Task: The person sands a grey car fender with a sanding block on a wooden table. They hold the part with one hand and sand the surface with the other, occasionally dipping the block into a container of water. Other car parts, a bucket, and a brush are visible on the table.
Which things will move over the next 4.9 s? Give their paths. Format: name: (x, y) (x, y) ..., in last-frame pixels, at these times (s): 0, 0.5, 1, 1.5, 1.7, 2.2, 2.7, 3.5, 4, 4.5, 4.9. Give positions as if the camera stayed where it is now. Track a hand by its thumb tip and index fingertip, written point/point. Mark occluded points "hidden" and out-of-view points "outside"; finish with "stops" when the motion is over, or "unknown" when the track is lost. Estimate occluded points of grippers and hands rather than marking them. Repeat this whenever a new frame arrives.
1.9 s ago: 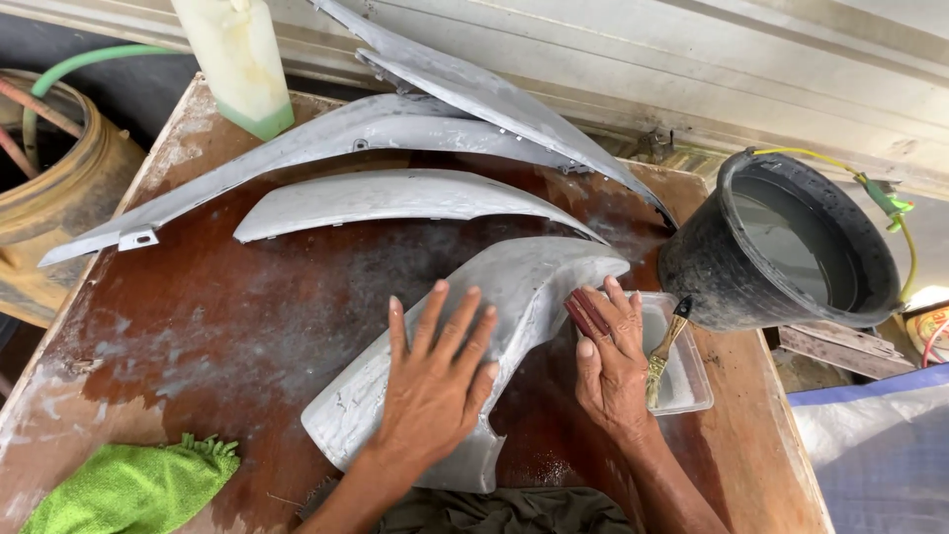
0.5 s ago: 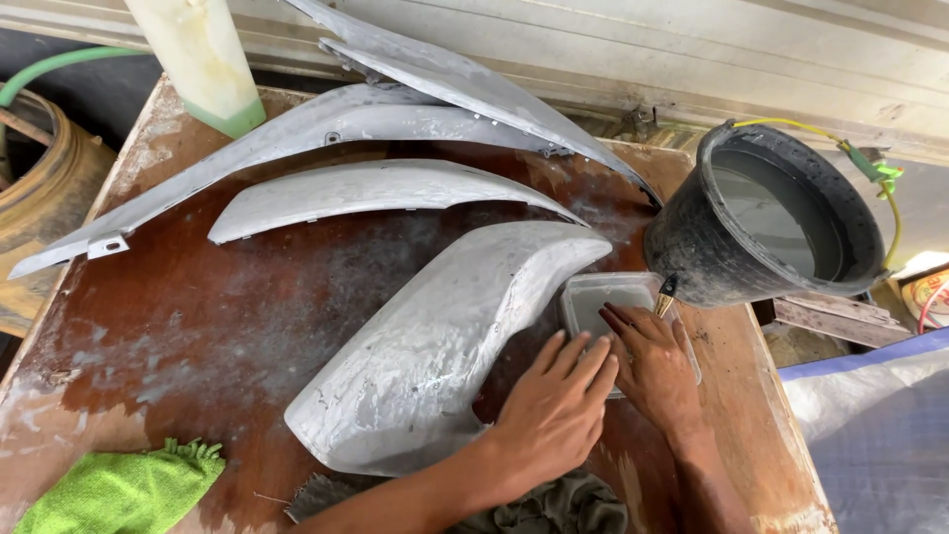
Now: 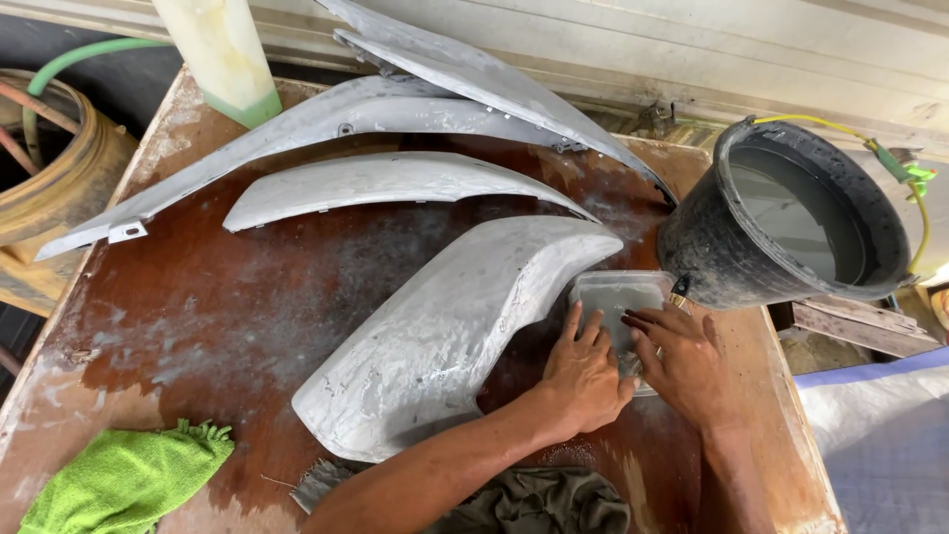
dark red sanding block: (638, 322) (579, 286) (467, 332) (466, 381) (483, 348) (473, 373) (485, 364) (496, 365) (488, 376) (502, 348) (498, 354)
left hand: (630, 379)/(599, 361) (515, 321)/(522, 293) (402, 312)/(394, 282) (387, 298)/(374, 328) (385, 284)/(375, 310) (388, 289)/(380, 302) (386, 288)/(381, 298) (386, 287)/(385, 293) stops
right hand: (633, 332)/(629, 329) (574, 304)/(563, 274) (462, 354)/(452, 323) (466, 398)/(456, 383) (481, 364)/(477, 346) (478, 393)/(482, 391) (479, 381)/(472, 369) (497, 381)/(482, 366) (494, 388)/(476, 376) (503, 367)/(484, 351) (502, 372)/(480, 355)

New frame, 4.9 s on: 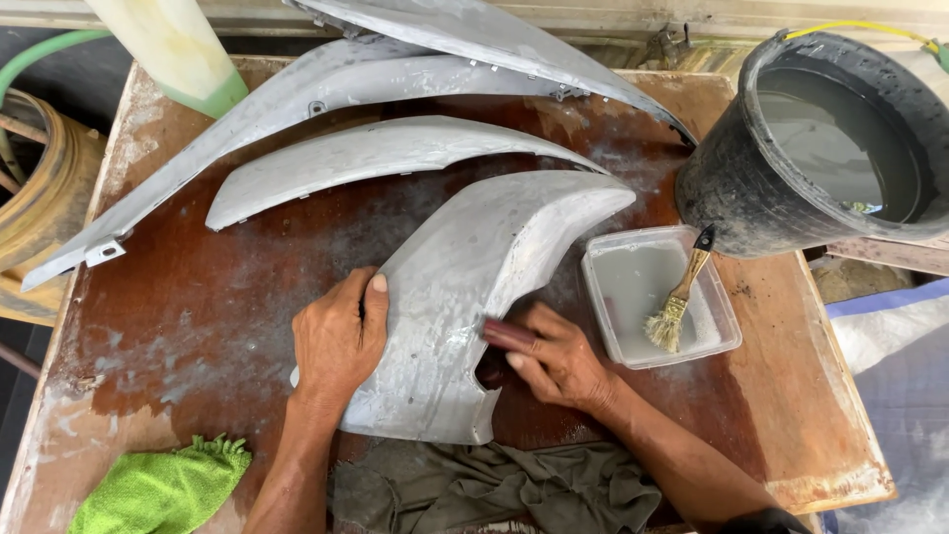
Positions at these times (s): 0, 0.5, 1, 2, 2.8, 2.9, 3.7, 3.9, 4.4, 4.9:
dark red sanding block: (510, 337) (491, 364) (491, 361) (504, 345) (487, 374) (486, 380) (499, 343) (516, 316) (495, 343) (514, 318)
right hand: (516, 355)/(490, 339) (497, 383)/(476, 368) (503, 371)/(477, 359) (508, 365)/(478, 348) (500, 387)/(469, 377) (497, 395)/(467, 385) (513, 362)/(481, 341) (523, 336)/(492, 308) (505, 363)/(476, 341) (515, 339)/(489, 308)

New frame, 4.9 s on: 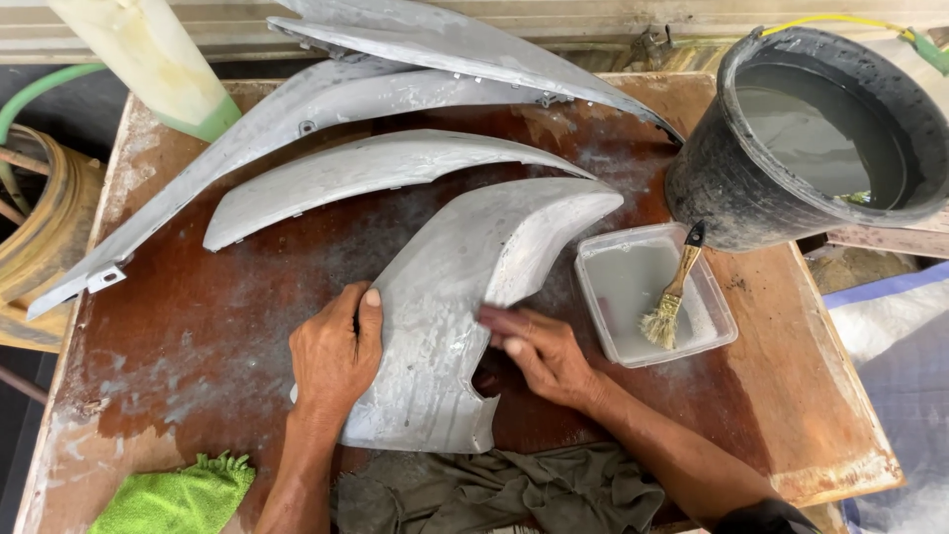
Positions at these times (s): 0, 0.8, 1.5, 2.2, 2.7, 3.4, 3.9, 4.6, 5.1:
dark red sanding block: (504, 322) (517, 303) (509, 317) (506, 324) (504, 324) (491, 350) (489, 354) (492, 340) (521, 287)
right hand: (507, 343)/(480, 314) (523, 324)/(492, 298) (519, 336)/(486, 313) (518, 340)/(485, 324) (513, 341)/(481, 320) (508, 360)/(474, 348) (500, 368)/(468, 355) (506, 355)/(473, 340) (534, 304)/(496, 284)

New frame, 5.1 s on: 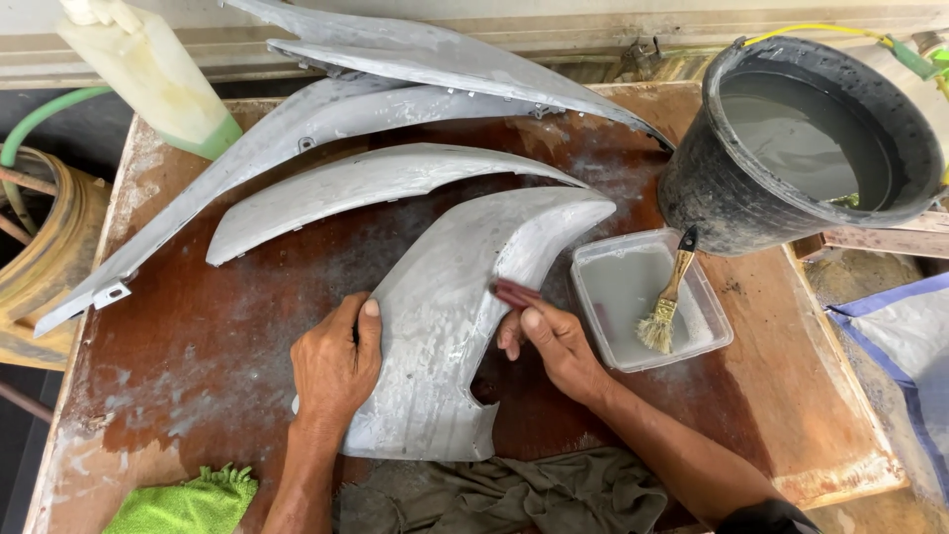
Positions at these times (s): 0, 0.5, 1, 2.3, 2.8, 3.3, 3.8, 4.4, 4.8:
dark red sanding block: (517, 295) (519, 289) (518, 290) (513, 303) (518, 291) (516, 304) (513, 307) (504, 323) (499, 337)
right hand: (530, 311)/(493, 293) (537, 307)/(504, 276) (541, 305)/(507, 279) (531, 320)/(496, 297) (540, 306)/(506, 281) (535, 318)/(501, 294) (533, 319)/(496, 301) (522, 337)/(487, 316) (516, 351)/(483, 332)

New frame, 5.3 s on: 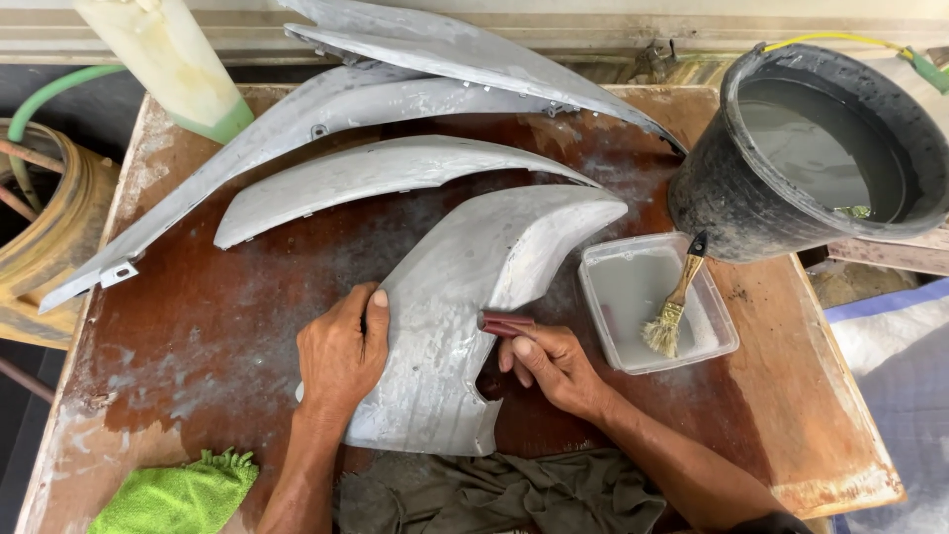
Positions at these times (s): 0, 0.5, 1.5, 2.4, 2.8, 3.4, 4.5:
dark red sanding block: (507, 323) (490, 357) (488, 357) (506, 335) (504, 334) (503, 334) (518, 303)
right hand: (524, 343)/(491, 323) (497, 368)/(463, 353) (501, 373)/(466, 361) (521, 351)/(486, 338) (520, 349)/(485, 337) (520, 347)/(486, 334) (534, 319)/(502, 291)

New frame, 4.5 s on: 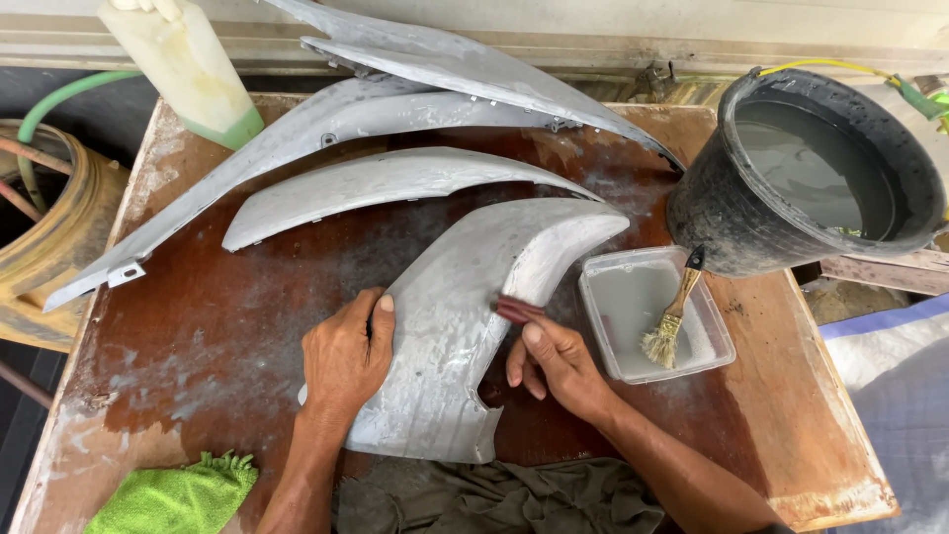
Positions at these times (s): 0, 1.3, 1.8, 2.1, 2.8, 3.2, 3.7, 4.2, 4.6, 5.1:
dark red sanding block: (519, 311) (490, 357) (499, 349) (495, 358) (484, 381) (485, 376) (498, 345) (505, 337) (498, 346) (484, 369)
right hand: (535, 328)/(504, 299) (499, 366)/(464, 349) (511, 370)/(480, 353) (505, 378)/(473, 365) (496, 395)/(461, 387) (495, 396)/(466, 380) (508, 366)/(479, 344) (509, 359)/(484, 333) (509, 362)/(478, 344) (499, 380)/(463, 367)

